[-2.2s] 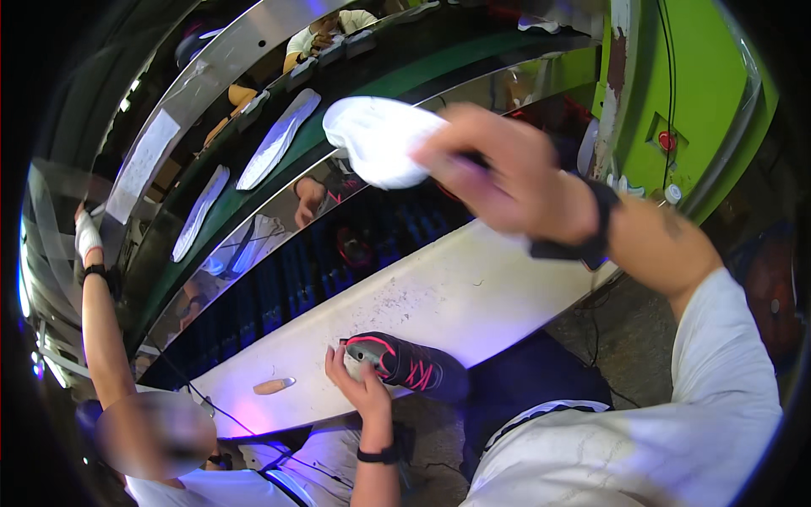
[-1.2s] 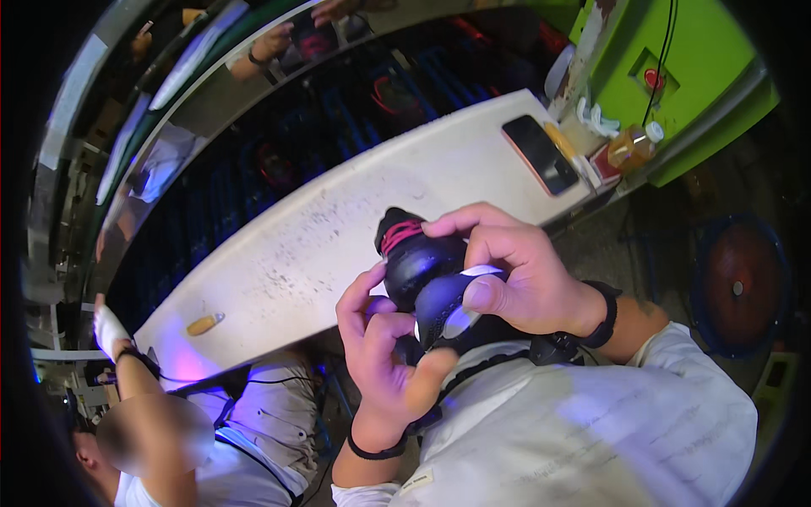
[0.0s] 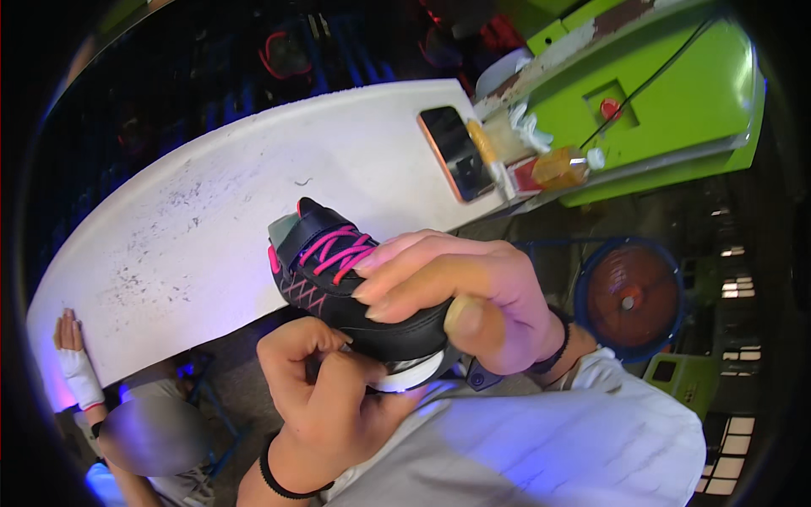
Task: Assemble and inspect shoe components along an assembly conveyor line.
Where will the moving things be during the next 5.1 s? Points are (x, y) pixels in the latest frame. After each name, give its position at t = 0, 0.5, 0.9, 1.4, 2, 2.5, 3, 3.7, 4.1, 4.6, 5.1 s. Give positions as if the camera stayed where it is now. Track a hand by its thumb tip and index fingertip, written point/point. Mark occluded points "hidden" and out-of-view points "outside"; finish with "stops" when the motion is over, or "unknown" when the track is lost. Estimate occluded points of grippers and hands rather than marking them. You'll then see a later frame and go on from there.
black shoe upper with pink laces: (355, 281) (372, 236) (374, 215) (369, 216) (244, 339) (240, 332) (206, 322) (230, 220) (150, 310) (181, 335) (204, 271)
white sole with dark tread: (412, 374) (419, 284) (422, 247) (399, 254) (272, 403) (270, 395) (226, 374) (321, 190) (177, 256) (250, 222) (247, 201)
left hand: (411, 363)/(365, 376) (389, 304)/(355, 289) (404, 274)/(374, 254) (378, 277)/(348, 231) (312, 439)/(209, 389) (272, 419)/(212, 398) (209, 387)/(160, 327) (274, 274)/(181, 171) (219, 334)/(162, 267) (204, 373)/(145, 306) (261, 305)/(194, 234)
right hand: (437, 333)/(382, 313) (497, 201)/(439, 219) (442, 254)/(445, 190) (479, 213)/(434, 138) (299, 404)/(293, 369) (286, 395)/(289, 356) (233, 376)/(220, 334) (259, 162)/(253, 43) (210, 328)/(143, 228) (246, 231)/(224, 125) (252, 286)/(169, 155)

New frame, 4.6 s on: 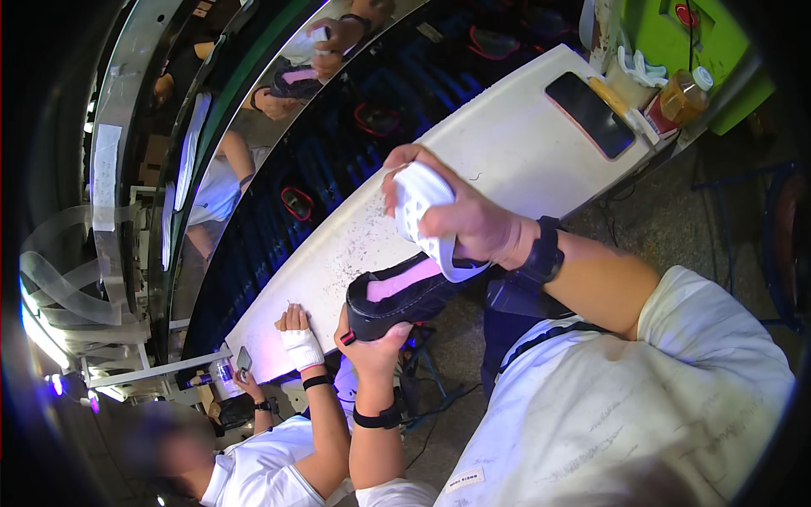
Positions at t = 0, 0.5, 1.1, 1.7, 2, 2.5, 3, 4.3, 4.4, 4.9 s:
black shoe upper with pink laces: (395, 297) (404, 250) (388, 236) (421, 239) (458, 252) (419, 200) (333, 247) (399, 322) (400, 322) (401, 313)
white sole with dark tread: (428, 218) (417, 209) (423, 198) (436, 203) (461, 211) (416, 164) (397, 261) (416, 354) (418, 354) (421, 333)
left hand: (410, 318)/(367, 283) (445, 267)/(396, 232) (406, 253)/(369, 213) (458, 261)/(399, 231) (498, 279)/(428, 241) (451, 227)/(393, 194) (310, 256)/(313, 231) (428, 370)/(363, 337) (434, 370)/(365, 339) (423, 345)/(366, 334)
right hand: (426, 224)/(392, 168) (428, 252)/(365, 197) (371, 180)/(354, 156) (430, 173)/(367, 157) (454, 211)/(429, 199) (399, 139)/(402, 159) (434, 282)/(408, 192) (445, 346)/(436, 318) (446, 343)/(440, 313) (438, 325)/(394, 276)

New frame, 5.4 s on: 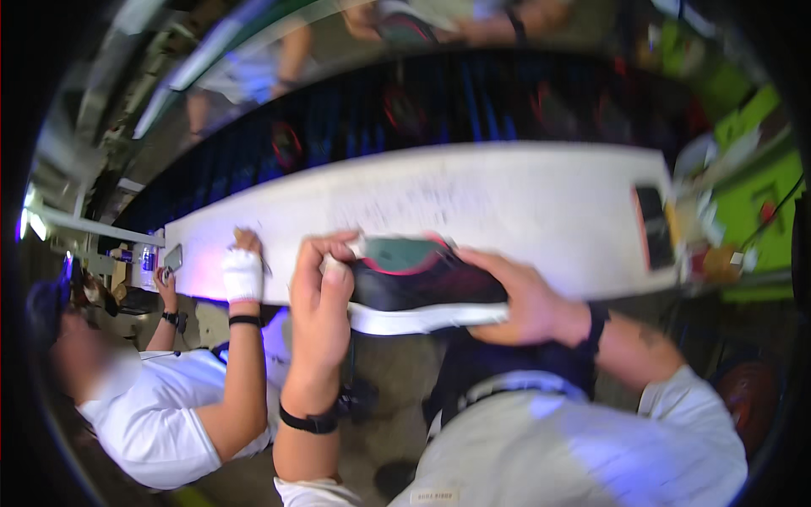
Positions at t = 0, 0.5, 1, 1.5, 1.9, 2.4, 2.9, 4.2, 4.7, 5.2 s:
white sole with dark tread: hidden outside outside (523, 199) (532, 219) (532, 219) (532, 219) (552, 213) (556, 327) (545, 343)
black shoe upper with pink laces: (558, 112) (558, 112) (558, 112) (558, 112) (558, 112) (558, 112) (558, 112) (434, 249) (477, 263) (528, 285)
left hand: (345, 264)/(350, 258) (426, 255)/(406, 244) (418, 253)/(402, 252) (415, 254)/(402, 254) (407, 252)/(397, 249) (401, 256)/(392, 254) (402, 265)/(392, 265) (413, 340)/(379, 295) (435, 253)/(427, 211) (544, 371)/(511, 338)

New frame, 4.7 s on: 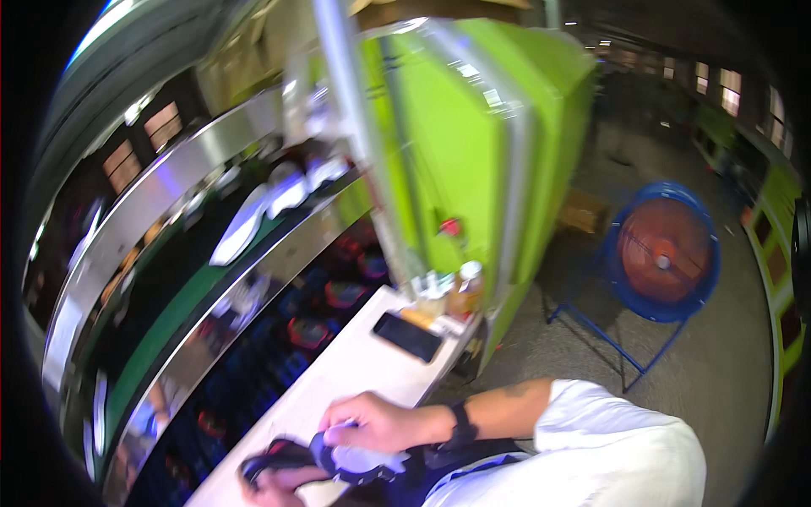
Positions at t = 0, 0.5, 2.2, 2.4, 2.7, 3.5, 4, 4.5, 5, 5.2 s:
white sole with dark tread: (359, 459) (359, 470) (405, 457) (409, 450) (411, 433) (347, 486) outside (352, 502) (335, 497) outside
black shoe upper with pink laces: (281, 463) (331, 452) (396, 433) (399, 429) (406, 414) (328, 457) (333, 482) (327, 487) (315, 480) (307, 482)
left hand: (269, 470)/(262, 453) (357, 484)/(335, 481) (398, 466)/(372, 469) (401, 461)/(376, 463) (398, 453)/(375, 455) (371, 483)/(313, 474) outside outside outside outside
right hand: (329, 440)/(342, 435) (344, 463)/(358, 457) (358, 419)/(357, 436) (363, 413)/(361, 428) (384, 403)/(377, 401) (352, 459)/(327, 462) outside/(372, 491) (371, 502)/(358, 478) (361, 501)/(343, 479) outside/(337, 493)

